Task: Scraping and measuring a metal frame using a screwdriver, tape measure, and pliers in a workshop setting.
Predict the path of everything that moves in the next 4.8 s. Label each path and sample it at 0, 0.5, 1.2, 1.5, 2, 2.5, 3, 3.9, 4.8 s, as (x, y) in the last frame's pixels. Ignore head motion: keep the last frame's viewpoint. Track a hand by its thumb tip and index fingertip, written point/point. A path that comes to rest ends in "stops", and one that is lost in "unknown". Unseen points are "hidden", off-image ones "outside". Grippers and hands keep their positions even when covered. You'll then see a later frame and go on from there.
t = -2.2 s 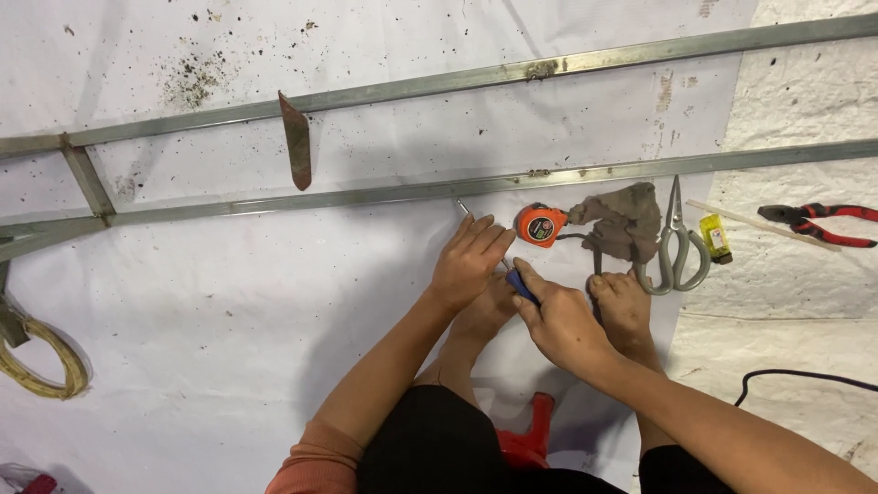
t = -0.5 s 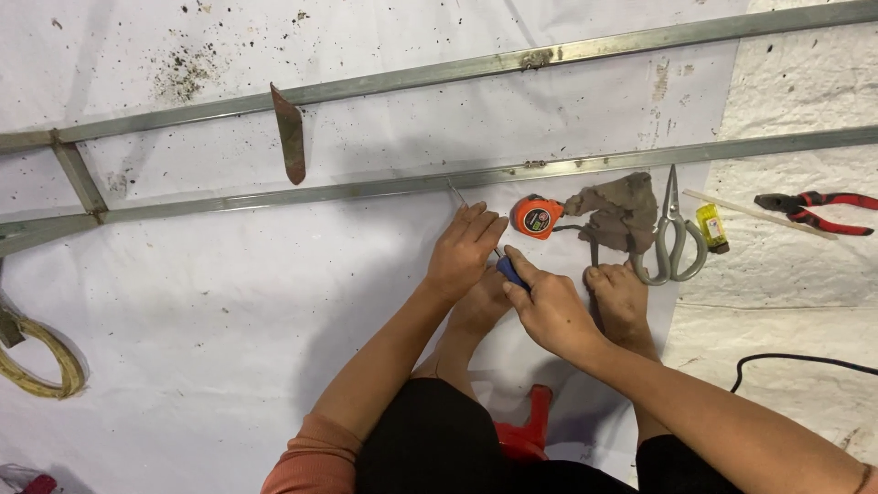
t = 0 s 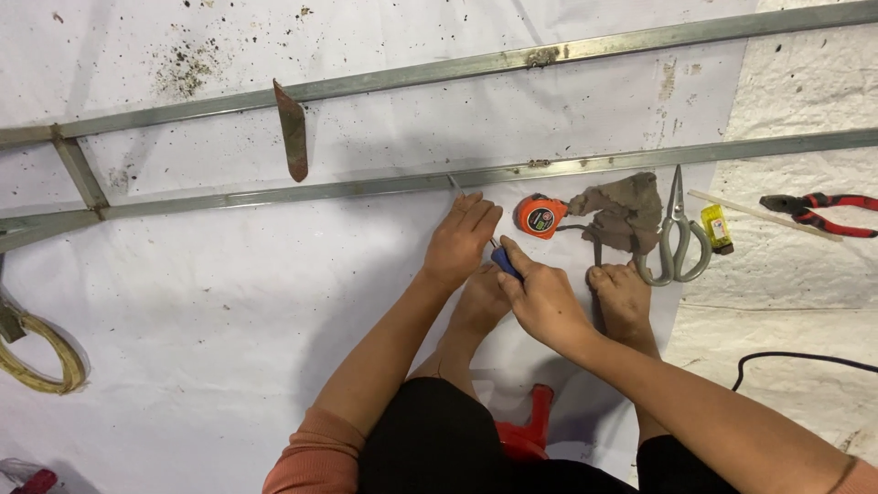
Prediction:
blue-handled screwdriver: (495, 244) (500, 252) (496, 255) (486, 245) (473, 250) stops
left hand: (496, 222)/(504, 204) (503, 234)/(508, 217) (500, 233)/(506, 217) (485, 221)/(492, 207) (470, 223)/(478, 210) (462, 226)/(473, 210) (462, 228)/(478, 213) (471, 228)/(481, 213) (473, 226)/(482, 215)
right hand: (506, 282)/(506, 249) (511, 286)/(512, 255) (509, 283)/(509, 255) (496, 272)/(497, 243) (485, 278)/(485, 248) (488, 283)/(486, 251) (482, 279)/(482, 246) stops

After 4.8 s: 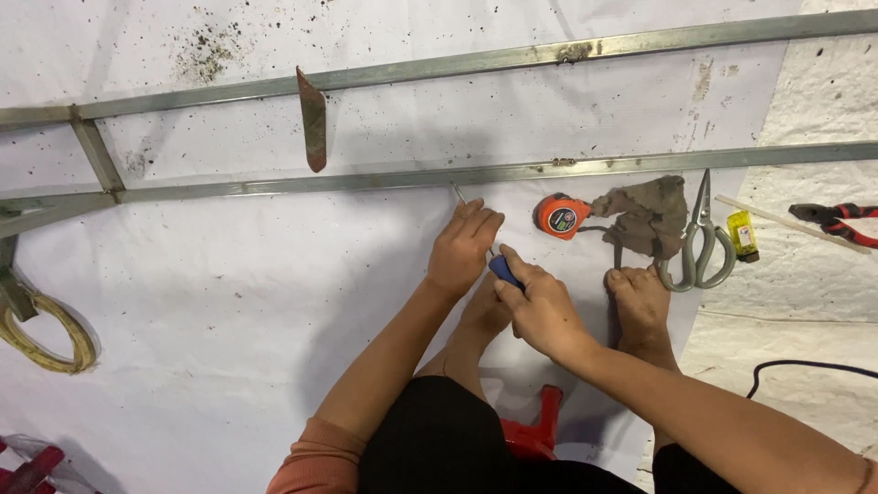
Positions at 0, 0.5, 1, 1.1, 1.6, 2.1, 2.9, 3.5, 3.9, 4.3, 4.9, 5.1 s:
blue-handled screwdriver: (490, 254) (483, 245) (506, 254) (516, 256) (513, 252) (521, 257) (501, 229) (516, 261) (514, 253) (514, 256) (510, 243) (514, 256)
left hand: (493, 224)/(503, 213) (481, 217)/(489, 205) (512, 229)/(517, 216) (521, 230)/(522, 221) (518, 225)/(523, 217) (527, 229)/(529, 220) (501, 211)/(509, 198) (523, 235)/(525, 226) (522, 222)/(525, 219) (517, 227)/(520, 222) (509, 217)/(515, 210) (518, 228)/(522, 222)
right hand: (502, 280)/(501, 250) (495, 273)/(496, 246) (519, 286)/(518, 255) (527, 289)/(527, 258) (525, 284)/(525, 252) (531, 291)/(530, 258) (509, 265)/(515, 231) (524, 295)/(525, 263) (523, 286)/(525, 254) (525, 288)/(525, 255) (519, 276)/(522, 245) (524, 289)/(524, 257)

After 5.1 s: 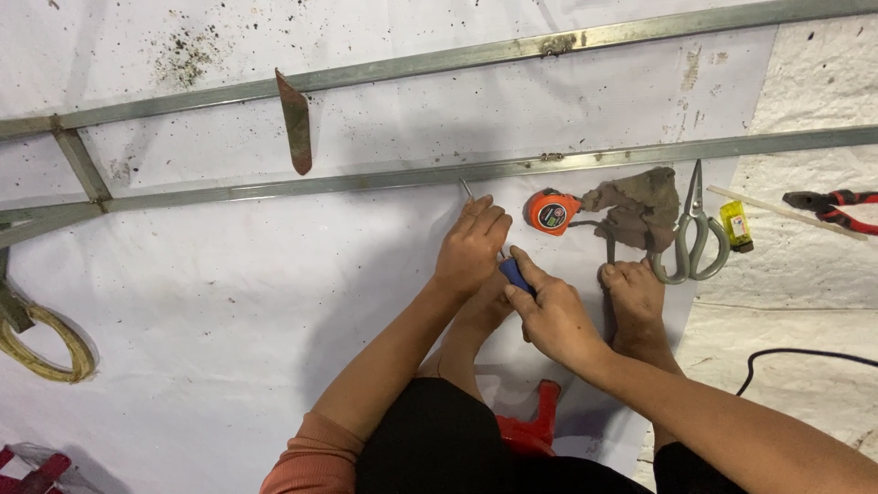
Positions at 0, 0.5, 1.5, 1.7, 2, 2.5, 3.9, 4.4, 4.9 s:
blue-handled screwdriver: (502, 254) (491, 240) (399, 238) (404, 237) (411, 252) (408, 243) (404, 247) (410, 238) (404, 252)
left hand: (506, 226)/(510, 219) (489, 211)/(496, 204) (398, 209)/(401, 199) (402, 212)/(414, 201) (405, 227)/(418, 217) (407, 218)/(418, 210) (386, 217)/(401, 205) (392, 201)/(407, 192) (385, 217)/(400, 209)
right hand: (512, 289)/(513, 255) (500, 273)/(503, 241) (405, 260)/(403, 234) (409, 262)/(410, 232) (418, 275)/(419, 246) (414, 269)/(415, 237) (417, 277)/(416, 252) (418, 258)/(419, 240) (415, 275)/(411, 262)

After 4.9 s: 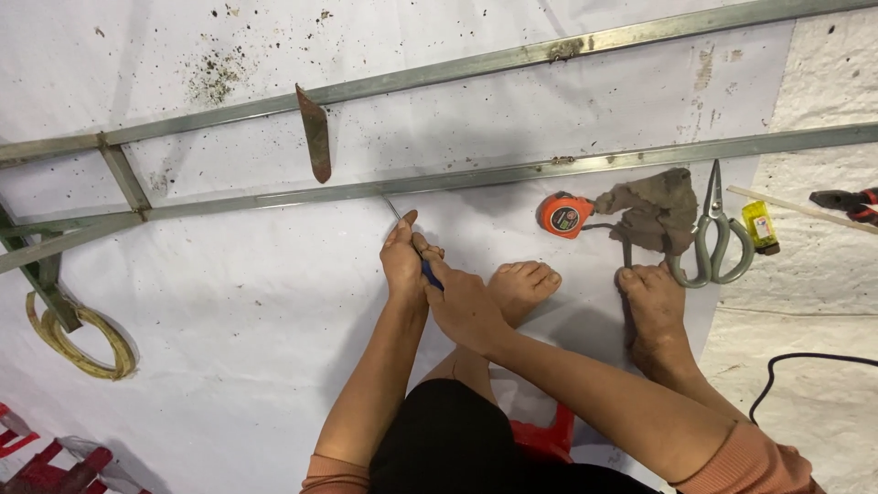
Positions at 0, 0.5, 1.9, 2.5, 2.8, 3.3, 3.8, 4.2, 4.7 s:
blue-handled screwdriver: (420, 255) (424, 250) (415, 238) (413, 237) (437, 255) (459, 213) (445, 208) stops
left hand: (402, 222)/(416, 214) (407, 214)/(421, 207) (396, 208)/(409, 199) (391, 209)/(404, 199) (420, 230)/(435, 222) (449, 207)/(447, 211) (456, 223)/(451, 219) (459, 219)/(450, 220) (478, 208)/(458, 220)
right hand: (429, 277)/(427, 265) (434, 273)/(430, 254) (429, 254)/(426, 237) (425, 254)/(419, 252) (452, 277)/(461, 277) (485, 237)/(474, 214) (471, 219)/(472, 204) (462, 221)/(474, 222) (474, 235)/(482, 225)

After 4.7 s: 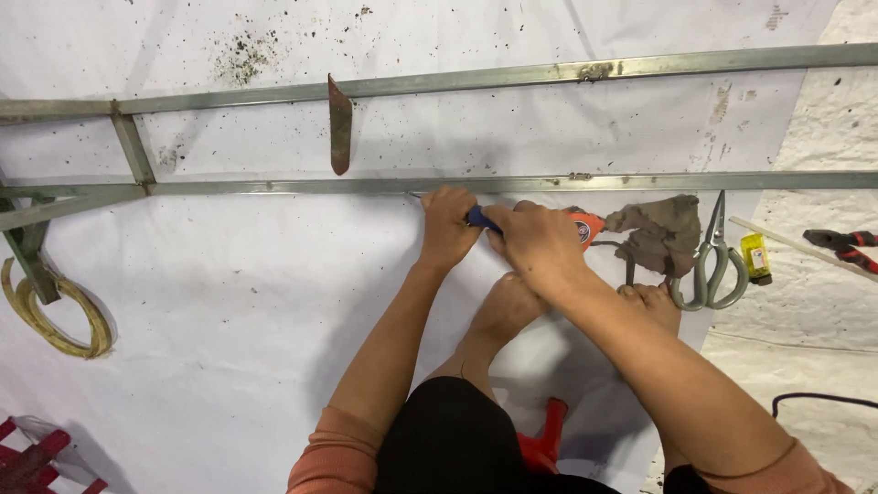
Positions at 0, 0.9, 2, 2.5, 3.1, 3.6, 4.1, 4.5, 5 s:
blue-handled screwdriver: (464, 213) (443, 212) (444, 221) (432, 221) (434, 221) (436, 224) (445, 229) (556, 222) (560, 252)
left hand: (491, 214)/(470, 224) (455, 209)/(446, 216) (473, 207)/(446, 221) (457, 206)/(433, 221) (462, 210)/(435, 222) (462, 213)/(435, 225) (464, 219)/(448, 223) (437, 228)/(417, 188) (511, 281)/(508, 240)
right hand: (492, 237)/(499, 229) (470, 235)/(469, 225) (474, 240)/(474, 244) (468, 238)/(468, 252) (466, 240)/(467, 257) (473, 244)/(471, 260) (484, 250)/(480, 260) (588, 267)/(592, 227) (589, 295)/(586, 266)

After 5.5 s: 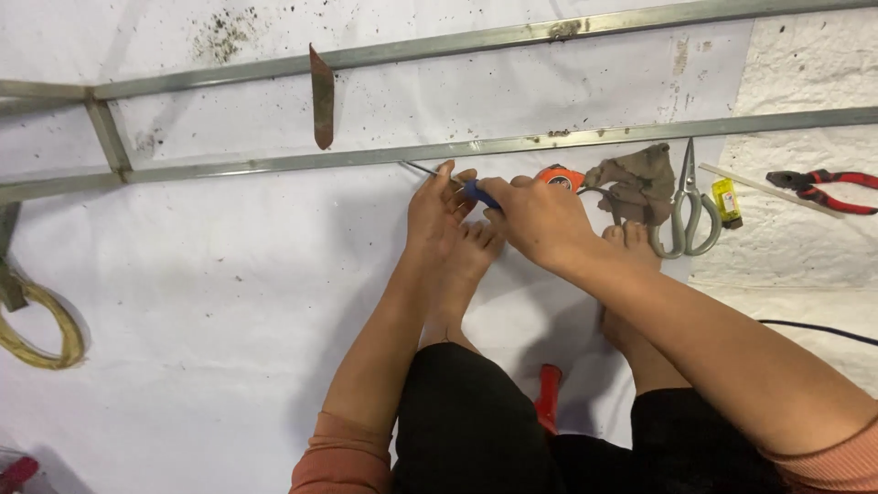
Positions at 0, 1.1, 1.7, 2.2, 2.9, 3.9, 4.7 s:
blue-handled screwdriver: (461, 184) (444, 190) (415, 184) (457, 186) (474, 195) (536, 206) (545, 201)
left hand: (444, 166)/(455, 163) (473, 197)/(463, 196) (443, 190)/(428, 191) (488, 194)/(477, 191) (497, 205)/(487, 202) (554, 221)/(544, 218) (552, 214)/(551, 206)
right hand: (494, 215)/(490, 189) (455, 217)/(459, 193) (423, 204)/(431, 186) (474, 215)/(474, 190) (502, 227)/(492, 197) (555, 241)/(552, 209) (569, 239)/(557, 193)

